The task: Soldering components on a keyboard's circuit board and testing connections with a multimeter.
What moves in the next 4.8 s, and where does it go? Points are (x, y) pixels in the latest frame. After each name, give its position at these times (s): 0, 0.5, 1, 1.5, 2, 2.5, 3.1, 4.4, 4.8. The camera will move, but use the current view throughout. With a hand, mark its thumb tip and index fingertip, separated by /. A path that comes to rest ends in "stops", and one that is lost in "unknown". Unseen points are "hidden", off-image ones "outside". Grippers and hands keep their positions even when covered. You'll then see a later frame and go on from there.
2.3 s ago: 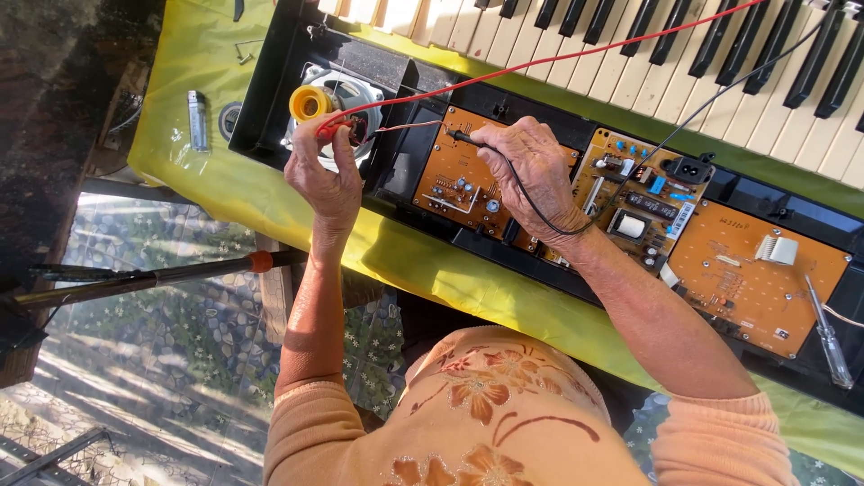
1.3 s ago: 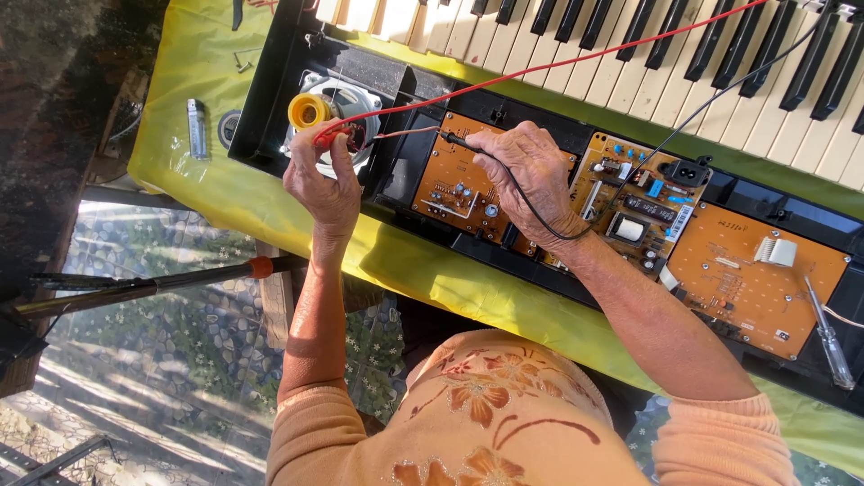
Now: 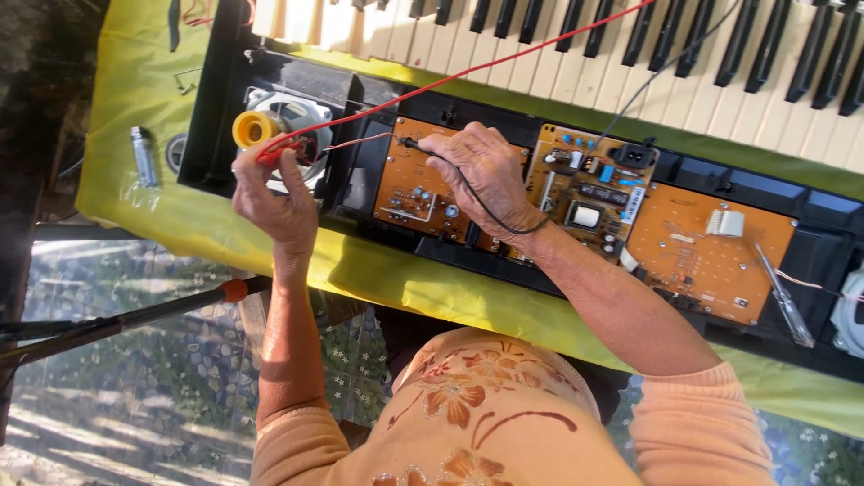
red multimeter probe: (274, 154) (282, 153) (300, 151) (305, 154) (325, 159) (510, 172) (695, 190) (835, 239) (788, 288)
black multimeter probe: (417, 146) (430, 147) (433, 147) (431, 152) (465, 144) (619, 228) outside outside outside
left hand: (286, 149)/(276, 141) (290, 146)/(275, 153) (310, 145)/(292, 155) (311, 147)/(292, 154) (330, 151)/(312, 159) (523, 170)/(500, 157) (708, 193)/(695, 174) (846, 249)/(843, 235) (789, 298)/(789, 286)
right hand: (426, 158)/(418, 143) (438, 155)/(433, 134) (438, 151)/(432, 134) (428, 161)/(425, 139) (473, 139)/(460, 134) (618, 242)/(593, 231) outside outside (856, 279)/(822, 263)

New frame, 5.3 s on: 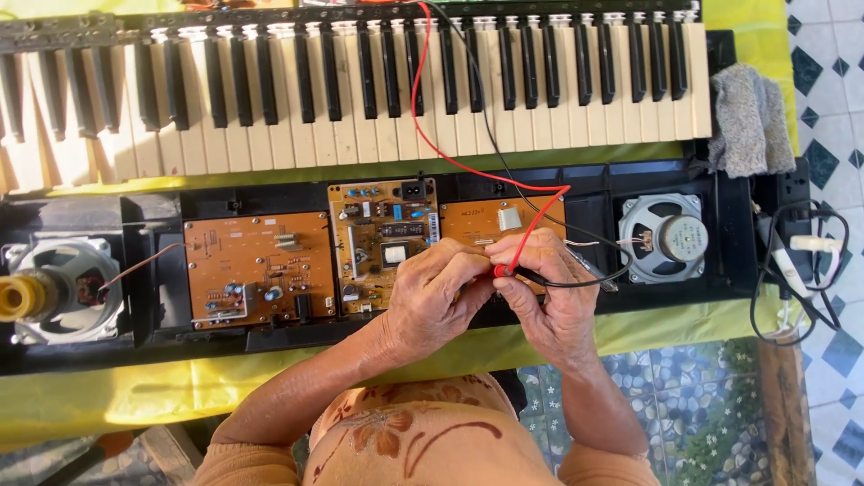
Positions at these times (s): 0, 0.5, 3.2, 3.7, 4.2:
red multimeter probe: (501, 271) (464, 256) hidden hidden hidden
black multimeter probe: (529, 275) (493, 257) hidden hidden hidden
smartphone in orange case: hidden hidden outside (72, 409) (77, 409)
left hand: (498, 271)/(491, 272) (397, 285)/(396, 273) (81, 450)/outside (139, 410)/outside (120, 416)/outside
right hand: (493, 277)/(493, 260) (468, 260)/(475, 250) unknown

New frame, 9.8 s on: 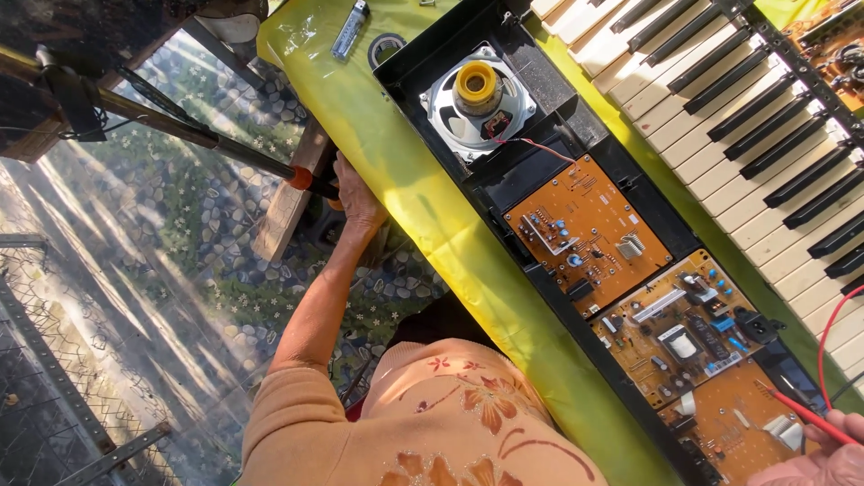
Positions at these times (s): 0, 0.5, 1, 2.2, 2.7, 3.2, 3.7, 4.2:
red multimeter probe: hidden (817, 430) (800, 410) hidden hidden (799, 410) (805, 415) (810, 426)
left hand: (389, 160)/(348, 141) (431, 159)/(409, 133) (370, 183)/(342, 160) (362, 193)/(330, 161) (367, 207)/(332, 172) (385, 170)/(348, 130) (396, 187)/(362, 138) (444, 173)/(465, 170)

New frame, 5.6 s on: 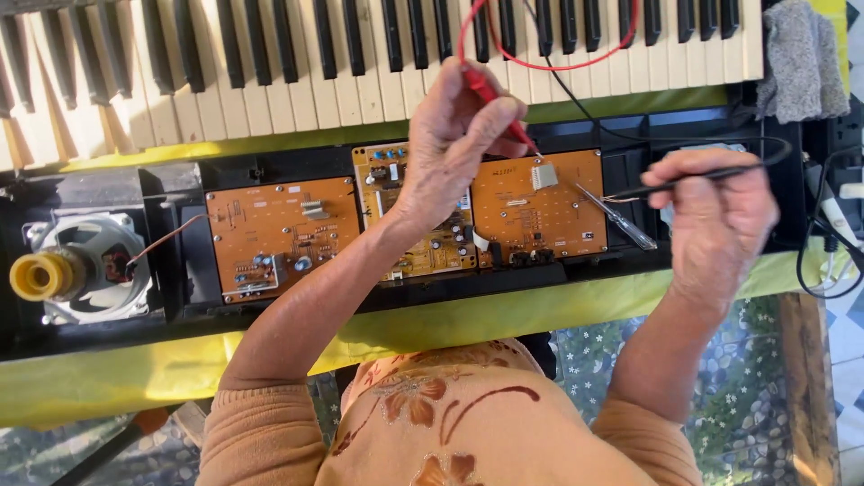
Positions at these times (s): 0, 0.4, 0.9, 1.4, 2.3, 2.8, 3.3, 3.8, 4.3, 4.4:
red multimeter probe: (495, 105) (585, 153) (622, 159) (625, 166) (630, 182) (627, 166) (583, 150) (558, 151) (550, 147) (547, 144)
black multimeter probe: (678, 184) (721, 207) (732, 207) (730, 205) (766, 228) (666, 227) (711, 256) (682, 238) (694, 234) (700, 233)
clear-handled screwdriver: (616, 217) (616, 217) (616, 217) (616, 217) (616, 217) (623, 215) (659, 227) (643, 214) (661, 206) (665, 208)
left hand: (502, 105)/(500, 97) (588, 177)/(595, 169) (629, 178)/(633, 169) (624, 182)/(625, 176) (628, 188)/(624, 184) (626, 177)/(632, 169) (591, 161)/(597, 153) (564, 165)/(565, 157) (554, 159)/(559, 152) (551, 155)/(558, 148)
right hand: (683, 171)/(684, 168) (766, 208)/(736, 200) (773, 210)/(750, 202) (762, 201)/(747, 203) (777, 214)/(749, 221) (643, 226)/(656, 219) (669, 253)/(691, 254) (654, 240)/(673, 248) (672, 238)/(687, 256) (685, 243)/(697, 259)

